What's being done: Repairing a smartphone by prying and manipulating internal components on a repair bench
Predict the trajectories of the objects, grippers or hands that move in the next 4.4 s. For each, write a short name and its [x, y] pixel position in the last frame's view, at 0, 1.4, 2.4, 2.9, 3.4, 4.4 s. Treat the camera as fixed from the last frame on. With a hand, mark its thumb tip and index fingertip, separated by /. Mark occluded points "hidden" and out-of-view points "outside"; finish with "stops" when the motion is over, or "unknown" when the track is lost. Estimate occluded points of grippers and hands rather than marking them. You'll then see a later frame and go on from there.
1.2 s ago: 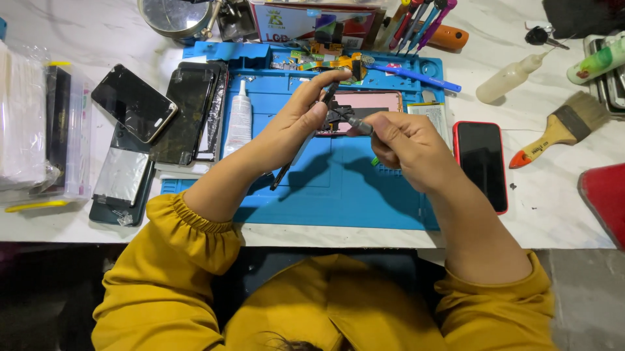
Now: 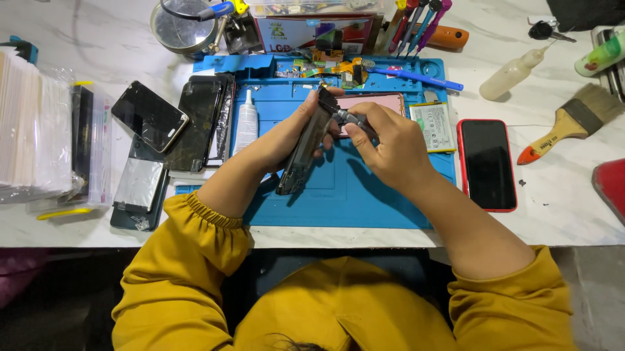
black phone frame with screen: [308, 142] [309, 150] [304, 146] [301, 149] [301, 154] [298, 149]
left hand: [314, 90]/[343, 93] [317, 101]/[340, 94] [302, 89]/[342, 95] [314, 98]/[341, 95] [316, 102]/[337, 112] [308, 101]/[341, 100]
right hand: [348, 123]/[351, 113] [363, 114]/[359, 136] [361, 122]/[353, 135] [351, 124]/[343, 149] [364, 126]/[363, 130] [350, 131]/[345, 118]

